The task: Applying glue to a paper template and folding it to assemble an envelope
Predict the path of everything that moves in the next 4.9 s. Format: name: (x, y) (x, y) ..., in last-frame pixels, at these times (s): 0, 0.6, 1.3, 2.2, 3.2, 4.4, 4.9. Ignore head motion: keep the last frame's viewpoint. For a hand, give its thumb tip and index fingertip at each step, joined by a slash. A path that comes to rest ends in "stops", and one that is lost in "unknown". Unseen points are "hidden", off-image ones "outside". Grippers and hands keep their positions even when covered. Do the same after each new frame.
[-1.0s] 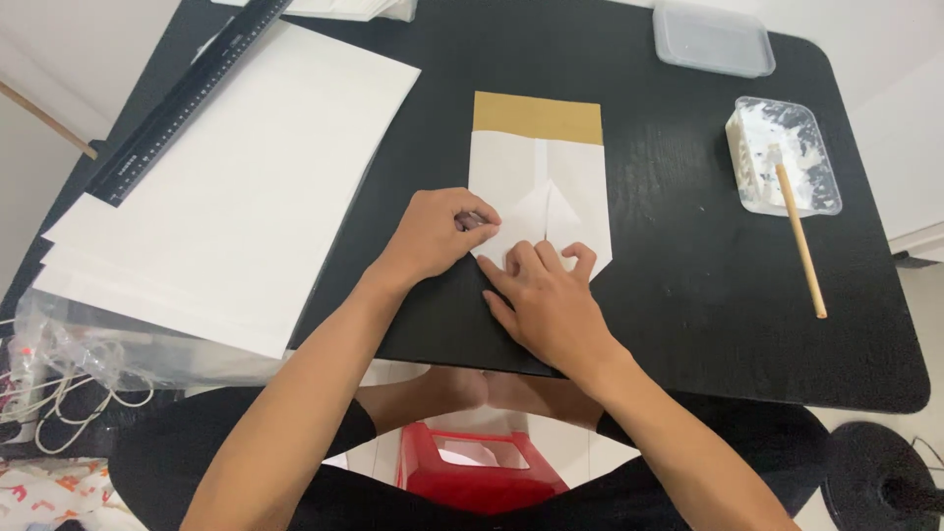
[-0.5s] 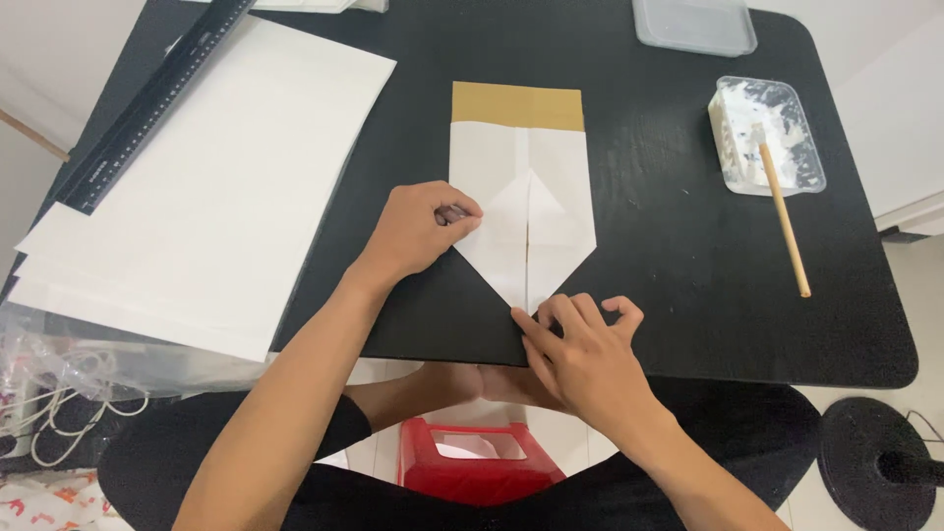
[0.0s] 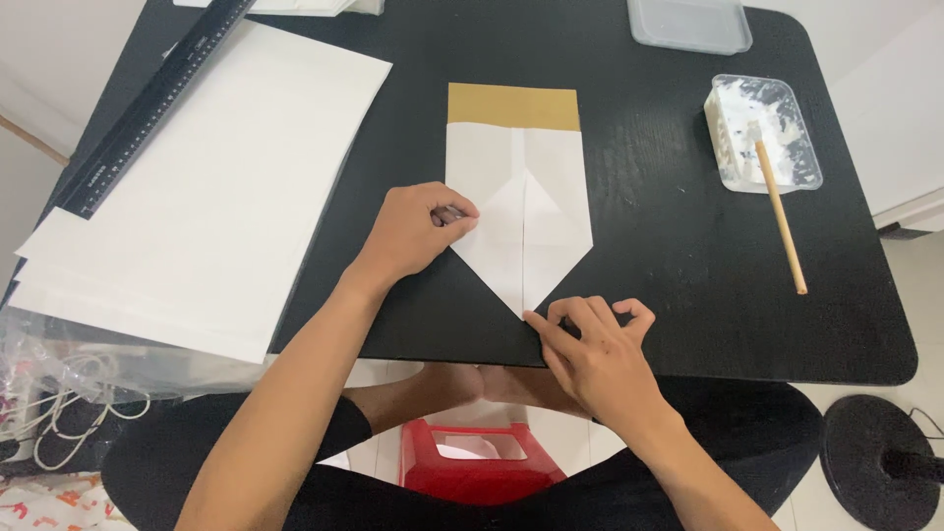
left hand: (467, 224)/(475, 215) (468, 222)/(476, 214) (467, 224)/(475, 214) (463, 227)/(473, 219) (460, 224)/(455, 217) (472, 220)/(473, 212) (487, 208)/(488, 207)
right hand: (548, 337)/(534, 323) (595, 293)/(578, 275) (611, 283)/(583, 264) (560, 214)/(561, 214) (475, 209)/(476, 210) (555, 202)/(549, 199) (558, 218)/(554, 207)

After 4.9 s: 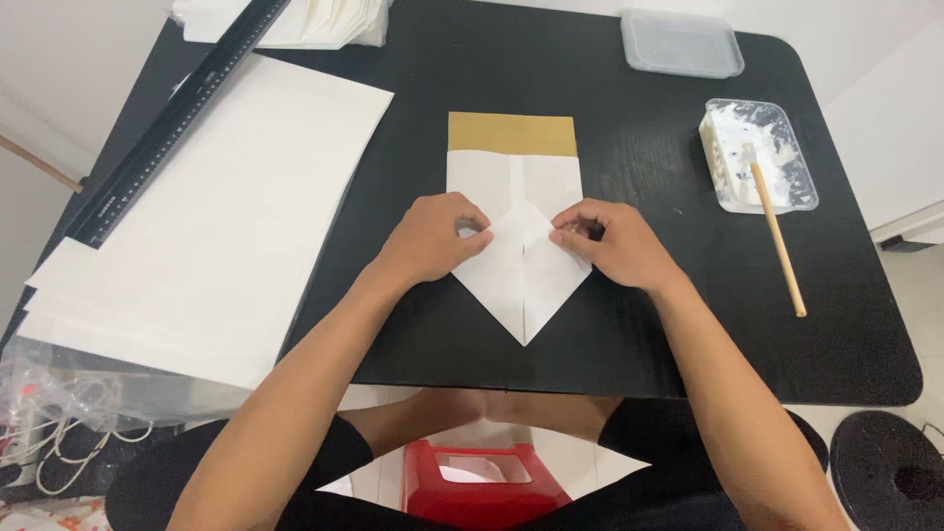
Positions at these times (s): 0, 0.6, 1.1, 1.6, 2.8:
right hand: (558, 239)/(554, 229) (540, 246)/(544, 227) (545, 245)/(544, 229) (526, 275)/(543, 184) (553, 233)/(549, 221)

